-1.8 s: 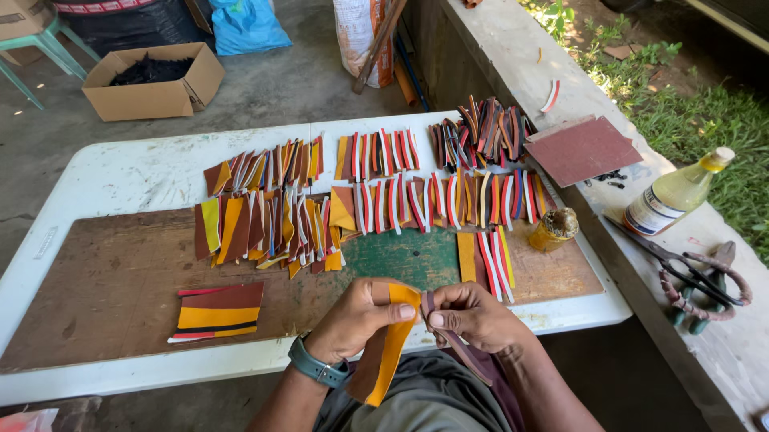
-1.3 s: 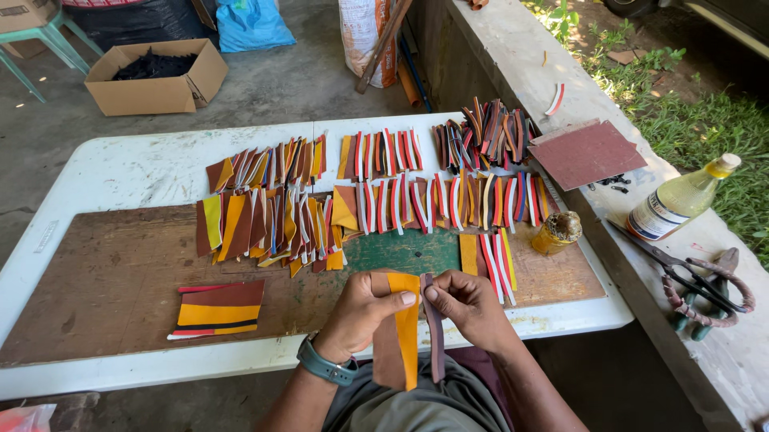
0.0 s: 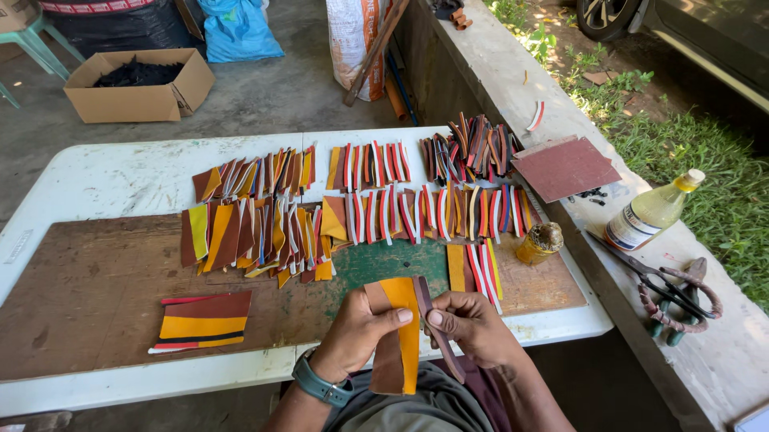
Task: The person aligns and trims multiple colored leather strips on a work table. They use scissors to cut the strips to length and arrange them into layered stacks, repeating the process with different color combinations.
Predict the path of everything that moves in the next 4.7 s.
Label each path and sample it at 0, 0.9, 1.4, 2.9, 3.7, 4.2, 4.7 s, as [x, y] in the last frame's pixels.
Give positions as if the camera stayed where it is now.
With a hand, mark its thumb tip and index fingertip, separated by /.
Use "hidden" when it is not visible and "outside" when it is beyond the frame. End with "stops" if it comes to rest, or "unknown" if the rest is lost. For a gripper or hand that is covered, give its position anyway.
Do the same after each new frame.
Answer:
tan and yellow leather panel: [395, 336] [393, 320] [391, 317] [399, 295] [398, 287] [400, 291] [394, 285]
dark purple-brown leather strip: [436, 330] [419, 316] [422, 317] [427, 304] [424, 294] [429, 296] [422, 290]
left hand: [408, 315]/[415, 298] [403, 315]/[407, 300] [406, 311]/[405, 295] [407, 310]/[408, 297] [410, 301]/[400, 287] [414, 322]/[412, 282] [410, 311]/[402, 277]
right hand: [432, 315]/[426, 317] [424, 322]/[417, 313] [425, 318]/[420, 320] [429, 311]/[425, 320] [426, 306]/[426, 314] [434, 315]/[436, 333] [426, 317]/[434, 332]

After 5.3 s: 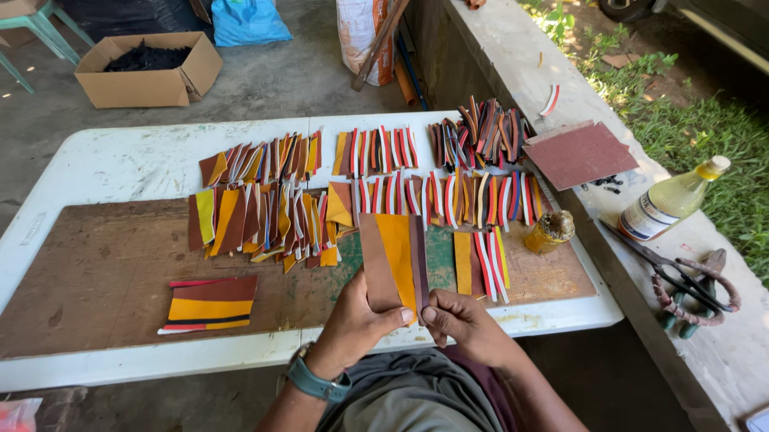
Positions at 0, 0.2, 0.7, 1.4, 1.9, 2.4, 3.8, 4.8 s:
tan and yellow leather panel: [388, 264] [388, 265] [389, 263] [376, 273] [373, 279] [404, 302] [343, 255] [345, 257]
dark purple-brown leather strip: [419, 266] [419, 268] [418, 264] [406, 274] [396, 285] [416, 325] [350, 284] [352, 288]
scissors with wrapped handle: [676, 274] [676, 274] [676, 274] [676, 274] [657, 264] [600, 293] [414, 320] [411, 321]
left hand: [409, 311]/[399, 265] [410, 312]/[400, 261] [413, 306]/[405, 264] [394, 292]/[397, 288] [376, 290]/[380, 276] [401, 313]/[402, 305] [369, 253]/[374, 236] [371, 257]/[377, 243]
right hand: [426, 310]/[428, 326] [428, 311]/[430, 326] [427, 308]/[438, 319] [524, 304]/[514, 299] [662, 302]/[684, 280] [564, 304]/[557, 288] [393, 320]/[405, 330] [393, 320]/[406, 334]

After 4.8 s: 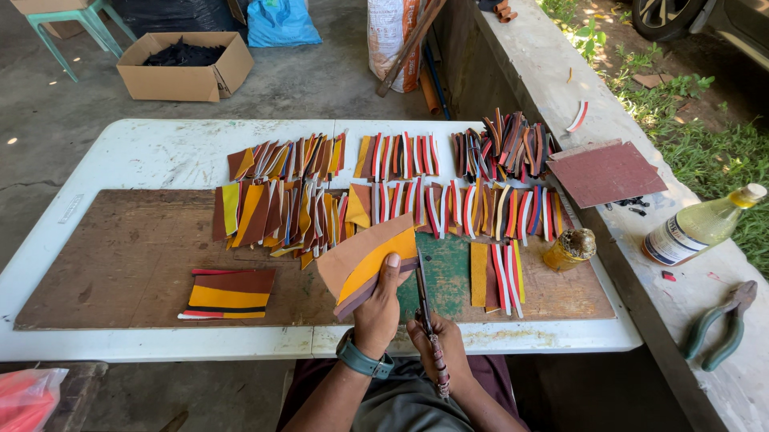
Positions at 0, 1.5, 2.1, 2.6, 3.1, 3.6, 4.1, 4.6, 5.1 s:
tan and yellow leather panel: [367, 258] [369, 259] [376, 261] [221, 283] [231, 290] [249, 301] [241, 297] hidden hidden
dark purple-brown leather strip: [371, 289] [371, 289] [378, 290] [213, 306] [221, 310] [233, 314] [242, 318] hidden hidden
scissors with wrapped handle: [429, 326] [430, 325] [433, 320] [479, 303] [493, 312] [537, 311] [645, 298] [535, 272] [576, 279]
small yellow glue jar: [568, 250] [568, 250] [568, 250] [568, 250] [568, 250] [568, 250] [568, 250] [568, 250] [639, 213]
left hand: [393, 260]/[399, 247] [400, 267]/[401, 253] [410, 271]/[406, 259] [248, 295]/[243, 291] [253, 310]/[146, 320] [226, 336]/[263, 273] [230, 319]/[256, 267] [537, 289]/[554, 226] [652, 219]/[671, 194]
right hand: [409, 324]/[421, 340] [409, 324]/[411, 336] [408, 322]/[414, 336] [453, 312]/[465, 323] [469, 323]/[481, 327] [529, 336]/[534, 301] [638, 314]/[650, 290] [542, 284]/[558, 265] [593, 283]/[603, 264]

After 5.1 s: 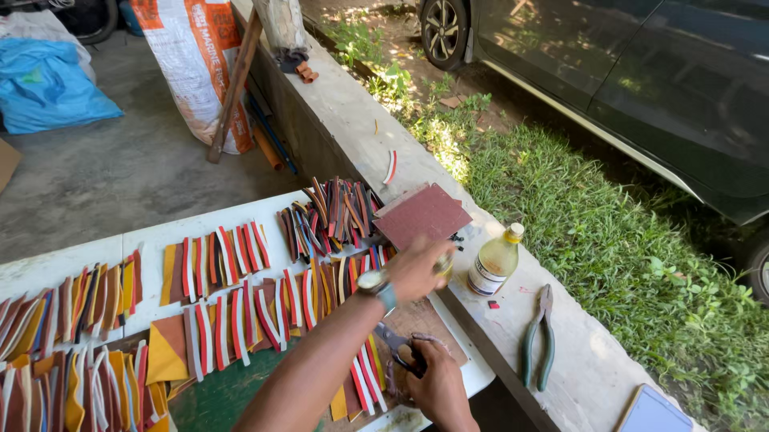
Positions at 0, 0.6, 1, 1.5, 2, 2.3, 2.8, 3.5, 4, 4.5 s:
scissors with wrapped handle: [405, 353] [402, 335] stops
yellow and reddish-brown leather panel: [345, 398] [345, 398] [317, 382] [323, 375] [278, 386] outside outside outside outside outside
red and white leather strip: [362, 384] [362, 384] [362, 384] [362, 384] [293, 364] outside outside outside [253, 431] outside
left hand: [440, 283]/[447, 256] [432, 280]/[433, 239] outside/[326, 410] [323, 416]/[327, 405] [243, 401]/[249, 391] outside outside outside outside outside
right hand: [410, 369]/[414, 342] [406, 358]/[406, 339] [357, 427]/[357, 406] [366, 428]/[364, 400] outside outside outside outside/[247, 423] outside/[240, 426] outside/[233, 429]

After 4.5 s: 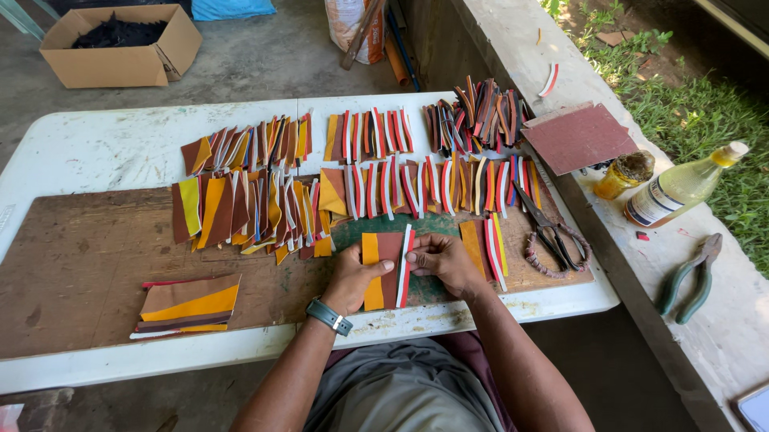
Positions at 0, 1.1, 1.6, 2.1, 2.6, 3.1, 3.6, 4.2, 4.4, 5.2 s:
yellow and reddish-brown leather panel: [381, 271] [382, 272] [382, 273] [390, 285] [396, 295] [397, 297] stops
red and white leather strip: [405, 265] [405, 266] [406, 269] [419, 266] [426, 283] stops
left hand: [390, 265]/[387, 247] [392, 267]/[388, 246] [392, 268]/[390, 251] [408, 260]/[410, 244] [415, 267]/[418, 248] [416, 269]/[420, 252] stops
right hand: [411, 255]/[410, 248] [410, 255]/[410, 249] [410, 259]/[410, 252] [435, 251]/[426, 254] [435, 256]/[428, 263] [435, 257]/[429, 264] [436, 258]/[430, 265] [434, 261]/[431, 267] [432, 260]/[430, 269] [429, 273]/[427, 278]

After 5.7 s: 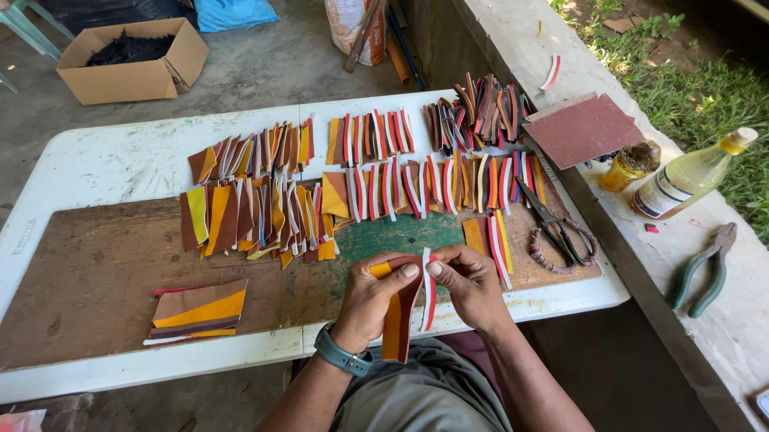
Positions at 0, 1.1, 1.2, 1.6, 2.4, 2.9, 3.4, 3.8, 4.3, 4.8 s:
yellow and reddish-brown leather panel: [398, 307] [391, 304] [391, 306] [400, 299] [396, 293] [398, 296] [395, 286] [392, 282] [397, 289] [393, 289]
red and white leather strip: [429, 289] [424, 295] [425, 296] [427, 285] [426, 291] [427, 292] [421, 277] [419, 276] [425, 287] [421, 284]
left hand: [415, 269]/[422, 259] [411, 276]/[412, 264] [409, 277]/[410, 263] [416, 268]/[414, 252] [412, 278]/[408, 252] [415, 280]/[404, 255] [407, 269]/[401, 251] [410, 289]/[411, 269] [409, 290]/[411, 265] [406, 288]/[405, 278]
right hand: [435, 268]/[432, 261] [428, 273]/[428, 277] [429, 274]/[428, 278] [428, 268]/[432, 273] [432, 273]/[433, 277] [430, 274]/[433, 280] [423, 276]/[424, 280] [424, 283]/[424, 290] [426, 290]/[424, 299] [419, 289]/[430, 296]

